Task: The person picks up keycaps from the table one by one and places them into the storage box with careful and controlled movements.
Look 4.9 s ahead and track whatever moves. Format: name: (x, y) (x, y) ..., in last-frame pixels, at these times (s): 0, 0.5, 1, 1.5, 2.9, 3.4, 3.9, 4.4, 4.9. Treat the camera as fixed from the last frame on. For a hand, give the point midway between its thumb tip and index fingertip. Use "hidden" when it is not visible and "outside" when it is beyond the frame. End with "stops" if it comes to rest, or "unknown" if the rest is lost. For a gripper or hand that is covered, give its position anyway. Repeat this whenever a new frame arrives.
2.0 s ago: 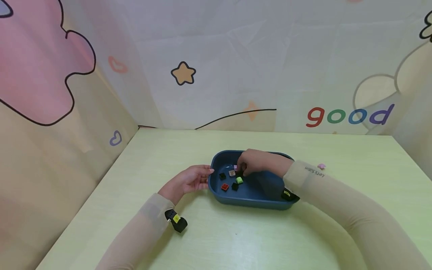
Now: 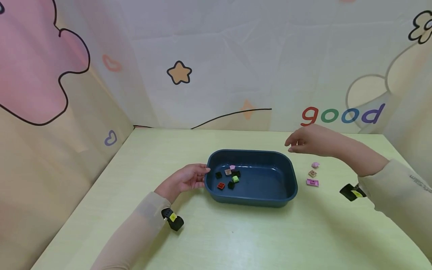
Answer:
wide magenta keycap: (313, 182) (313, 182) (313, 182) (313, 182) (312, 182) (314, 178) (321, 168) (315, 159) (300, 151)
right hand: (285, 149) (301, 161) (309, 176) (309, 179) (309, 180) (312, 178) (318, 169) (312, 161) (297, 153)

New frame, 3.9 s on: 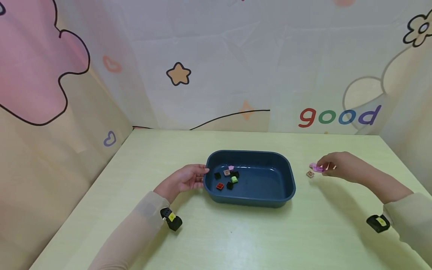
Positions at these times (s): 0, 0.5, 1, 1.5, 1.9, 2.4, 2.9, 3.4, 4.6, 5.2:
wide magenta keycap: (318, 169) (313, 160) (298, 151) (282, 148) (271, 148) (255, 152) (243, 156) (234, 165) (226, 177) (222, 179)
right hand: (315, 169) (310, 161) (295, 154) (281, 149) (270, 149) (255, 152) (244, 156) (236, 164) (227, 175) (224, 176)

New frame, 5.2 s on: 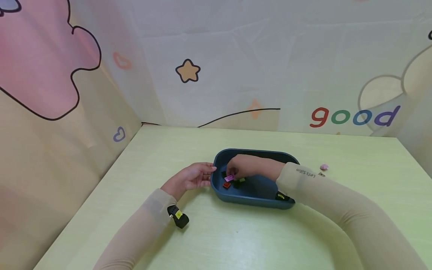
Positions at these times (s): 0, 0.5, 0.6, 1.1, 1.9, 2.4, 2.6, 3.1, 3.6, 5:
right hand: (231, 176) (232, 176) (231, 176) (233, 171) (249, 156) (274, 153) (285, 152) (305, 159) (315, 169) (319, 170)

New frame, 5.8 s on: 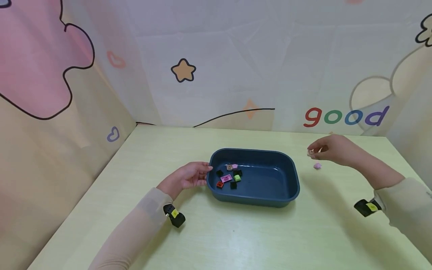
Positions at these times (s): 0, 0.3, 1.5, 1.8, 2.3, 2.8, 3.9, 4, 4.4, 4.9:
tan patterned keycap: (311, 153) (305, 148) (257, 144) (249, 145) (235, 154) (227, 160) (224, 169) stops
right hand: (306, 154) (300, 149) (256, 146) (248, 146) (235, 154) (227, 160) (224, 168) (224, 167) (224, 168) (227, 164)

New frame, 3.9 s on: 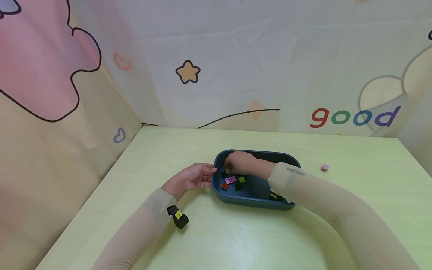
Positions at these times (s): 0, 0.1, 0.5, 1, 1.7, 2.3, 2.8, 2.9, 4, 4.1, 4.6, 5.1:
right hand: (228, 169) (228, 169) (228, 169) (231, 166) (250, 149) (286, 145) (308, 151) (312, 154) (320, 164) (319, 164) (319, 166) (322, 164)

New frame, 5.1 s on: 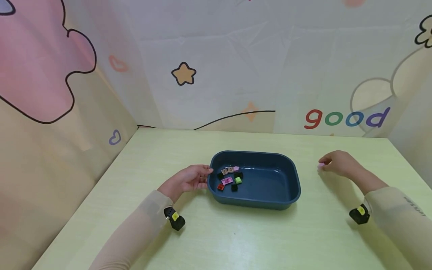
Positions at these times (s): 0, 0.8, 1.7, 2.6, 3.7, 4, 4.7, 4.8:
small light pink keycap: (321, 165) (325, 163) (290, 159) (251, 158) (233, 172) stops
right hand: (316, 164) (318, 163) (285, 159) (247, 157) (232, 171) stops

